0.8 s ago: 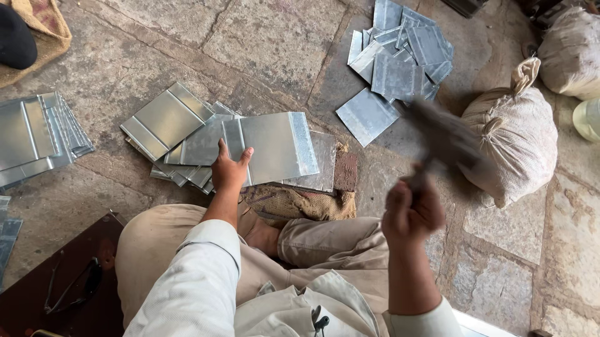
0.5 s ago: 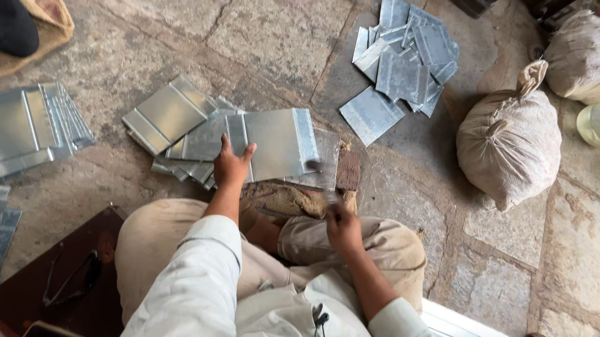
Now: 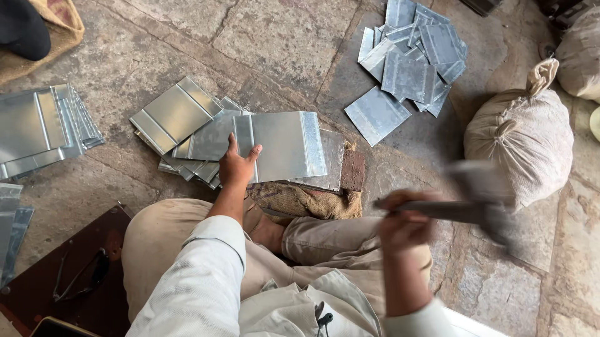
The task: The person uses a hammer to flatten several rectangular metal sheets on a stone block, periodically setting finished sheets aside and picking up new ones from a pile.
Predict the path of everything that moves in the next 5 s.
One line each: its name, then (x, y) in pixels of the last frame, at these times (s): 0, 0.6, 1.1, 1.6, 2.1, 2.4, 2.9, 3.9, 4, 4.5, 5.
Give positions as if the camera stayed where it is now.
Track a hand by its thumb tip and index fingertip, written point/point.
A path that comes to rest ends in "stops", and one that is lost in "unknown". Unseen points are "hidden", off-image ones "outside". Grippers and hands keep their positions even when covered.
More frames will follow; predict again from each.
metal hammer: (459, 212) (535, 206) (390, 135) (327, 168) (436, 214) (379, 136) (324, 176) (406, 125) (514, 135) (368, 137) (340, 162)
right hand: (404, 210)/(409, 193) (455, 210)/(455, 186) (387, 177)/(385, 167) (334, 195)/(338, 192) (391, 209)/(382, 206) (381, 171)/(378, 168) (339, 192)/(339, 190) (400, 158)/(402, 147) (465, 170)/(468, 153) (370, 164)/(364, 169) (346, 180)/(345, 178)

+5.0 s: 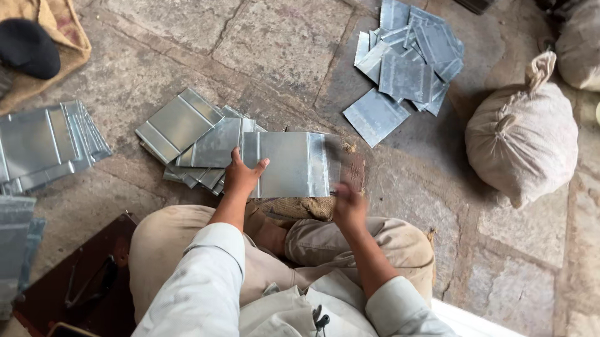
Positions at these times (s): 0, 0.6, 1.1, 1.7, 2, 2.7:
metal hammer: (337, 167) (391, 183) (545, 171) (502, 122) (341, 164) (319, 165)
right hand: (344, 184)/(344, 182) (377, 186)/(374, 181) (477, 187)/(467, 164) (464, 168)/(450, 151) (351, 181)/(348, 181) (334, 179)/(335, 179)

